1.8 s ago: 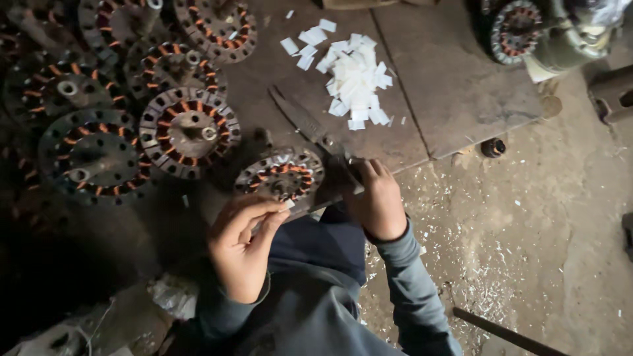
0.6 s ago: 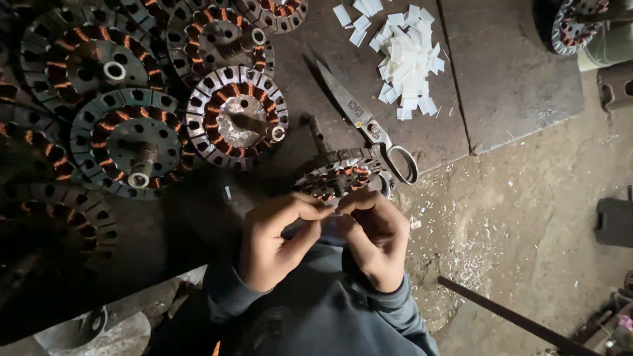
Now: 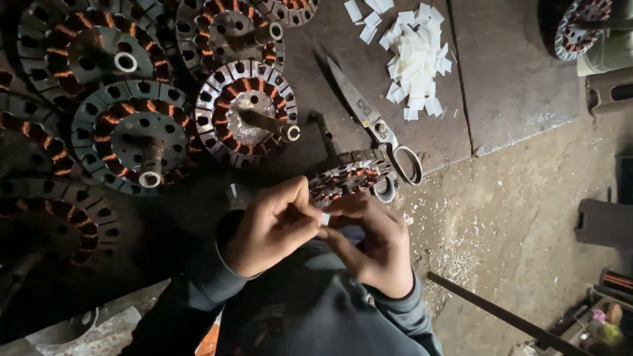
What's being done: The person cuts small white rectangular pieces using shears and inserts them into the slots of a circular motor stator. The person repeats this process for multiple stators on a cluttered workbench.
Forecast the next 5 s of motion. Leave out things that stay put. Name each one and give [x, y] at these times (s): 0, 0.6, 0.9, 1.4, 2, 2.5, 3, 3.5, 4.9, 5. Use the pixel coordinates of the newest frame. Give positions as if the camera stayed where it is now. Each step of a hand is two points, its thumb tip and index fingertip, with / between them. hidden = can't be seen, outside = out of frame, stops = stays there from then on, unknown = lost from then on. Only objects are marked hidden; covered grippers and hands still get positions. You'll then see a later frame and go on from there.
large metal shears: [377, 127] [377, 127] [377, 127] [377, 127] [377, 127] [377, 127] [377, 127] [377, 127] [393, 232] [402, 236]
copper-wound stator with white slot inserts: [346, 178] [353, 180] [355, 187] [361, 199] [356, 211] [354, 222] [355, 224] [332, 175] [303, 145] [303, 145]
left hand: [322, 219]/[307, 219] [322, 190]/[340, 165] [337, 204]/[359, 180] [349, 213]/[363, 187] [360, 227]/[361, 208] [356, 241]/[358, 223] [358, 240]/[357, 227] [337, 178]/[334, 162] [431, 130]/[425, 109] [421, 138]/[423, 127]
right hand: [325, 234]/[334, 213] [353, 195]/[361, 186] [365, 207]/[379, 201] [362, 224]/[389, 204] [369, 219]/[387, 209] [365, 228]/[379, 224] [370, 230]/[379, 224] [367, 181]/[373, 158] [365, 250]/[368, 255] [372, 251]/[373, 252]

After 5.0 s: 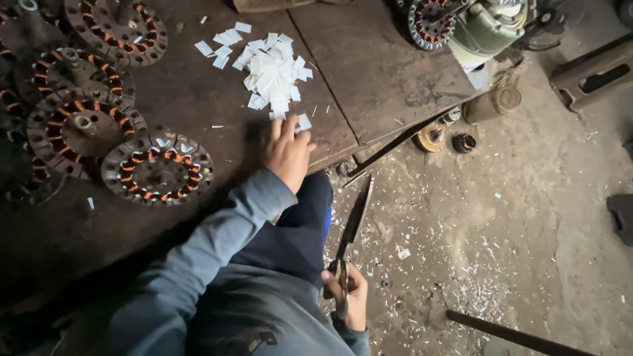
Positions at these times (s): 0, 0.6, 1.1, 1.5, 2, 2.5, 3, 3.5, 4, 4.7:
large metal shears: [345, 244] [323, 218] [303, 211] [312, 225] [307, 221] [235, 131] [225, 127] stops
copper-wound stator with white slot inserts: [158, 169] [158, 169] [158, 169] [158, 169] [158, 169] [158, 169] [158, 169] [158, 169] [147, 161] [174, 184]
small white rectangular piece: hidden [311, 171] [285, 172] [305, 188] [285, 193] [213, 194] [195, 182] [167, 194] [140, 145] [176, 186]
left hand: [314, 145]/[308, 134] [306, 175]/[310, 164] [274, 180]/[279, 168] [295, 192]/[298, 184] [276, 198]/[276, 188] [205, 203]/[202, 192] [186, 191]/[182, 188] [169, 197]/[153, 201] [118, 153]/[111, 127] [152, 190]/[138, 162]
right hand: [325, 272]/[329, 274] [298, 254]/[317, 225] [282, 239]/[295, 238] [283, 257]/[298, 251] [281, 245]/[294, 249] [254, 169]/[257, 151] [206, 189]/[200, 179] [173, 203]/[168, 185] [148, 155]/[148, 143] [175, 195]/[194, 177]

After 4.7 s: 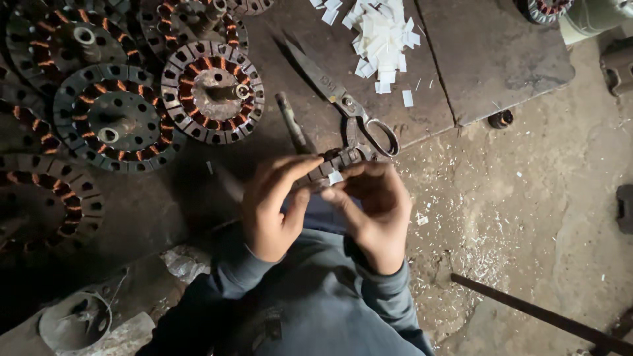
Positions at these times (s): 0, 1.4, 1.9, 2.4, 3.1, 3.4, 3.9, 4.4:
large metal shears: [345, 102] [345, 102] [345, 102] [345, 102] [345, 102] [345, 102] [344, 98] [371, 142]
copper-wound stator with white slot inserts: [321, 170] [326, 182] [316, 185] [319, 195] [321, 200] [319, 194] [305, 136] [294, 130]
left hand: [314, 180]/[315, 154] [316, 192]/[319, 168] [320, 195]/[309, 172] [326, 210]/[316, 187] [331, 213]/[321, 195] [328, 206]/[318, 184] [301, 119]/[297, 99] [340, 182]/[353, 173]
right hand: [334, 188]/[352, 172] [344, 190]/[346, 183] [329, 185]/[346, 161] [342, 194]/[346, 180] [345, 208]/[350, 188] [344, 199]/[348, 180] [369, 145]/[373, 117] [380, 184]/[386, 173]

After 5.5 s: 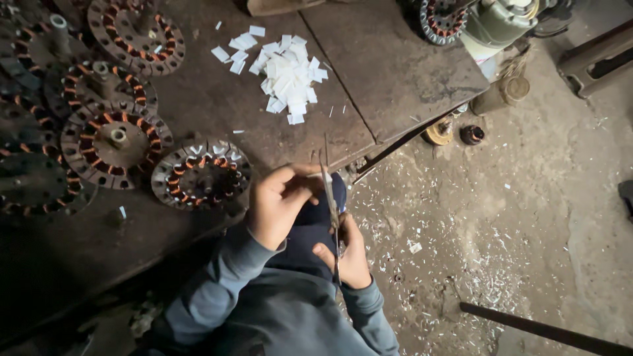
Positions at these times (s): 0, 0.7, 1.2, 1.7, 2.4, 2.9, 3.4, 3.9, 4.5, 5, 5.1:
large metal shears: [333, 213] [364, 251] [372, 266] [363, 262] [360, 259] [359, 260] [358, 240] [275, 137] [239, 131] stops
small white rectangular piece: [324, 176] [374, 221] [389, 246] [382, 233] [375, 235] [370, 235] [314, 227] [257, 218] [237, 214] [204, 223] hidden
left hand: [316, 185]/[320, 170] [360, 228]/[371, 213] [381, 251]/[389, 239] [373, 237]/[381, 226] [365, 235]/[368, 229] [358, 236]/[367, 228] [349, 228]/[348, 220] [253, 228]/[249, 216] [240, 228]/[235, 226] [213, 223]/[204, 221] [197, 215]/[187, 204]
right hand: [312, 248]/[331, 226] [346, 284]/[351, 279] [341, 282]/[356, 268] [330, 283]/[349, 264] [329, 277]/[348, 262] [340, 282]/[348, 276] [341, 255]/[354, 258] [304, 182]/[306, 162] [253, 217]/[252, 212] [212, 228]/[206, 213] [212, 207]/[204, 192]

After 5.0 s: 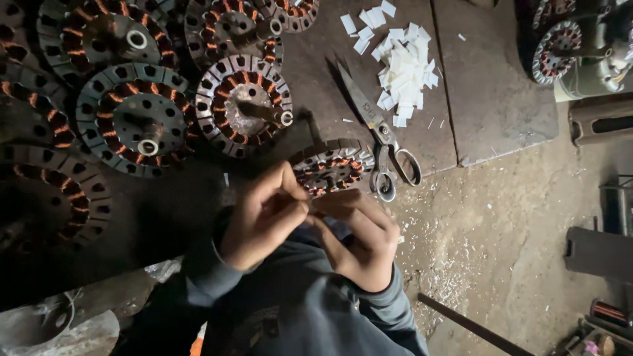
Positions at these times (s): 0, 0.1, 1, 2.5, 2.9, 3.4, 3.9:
large metal shears: [381, 129] [381, 129] [381, 129] [381, 129] [381, 129] [373, 125] [388, 160]
copper-wound stator with white slot inserts: [329, 169] [329, 169] [349, 180] [342, 205] [344, 203] [328, 164] [329, 159]
left hand: [307, 202]/[299, 197] [301, 192]/[297, 178] [330, 193]/[355, 162] [350, 233]/[352, 209] [350, 217]/[349, 190] [335, 153]/[327, 137] [330, 138]/[335, 114]
right hand: [318, 215]/[323, 201] [326, 193]/[332, 180] [359, 191]/[372, 184] [368, 223]/[378, 212] [363, 218]/[382, 196] [381, 180]/[392, 154] [373, 206]/[386, 194]

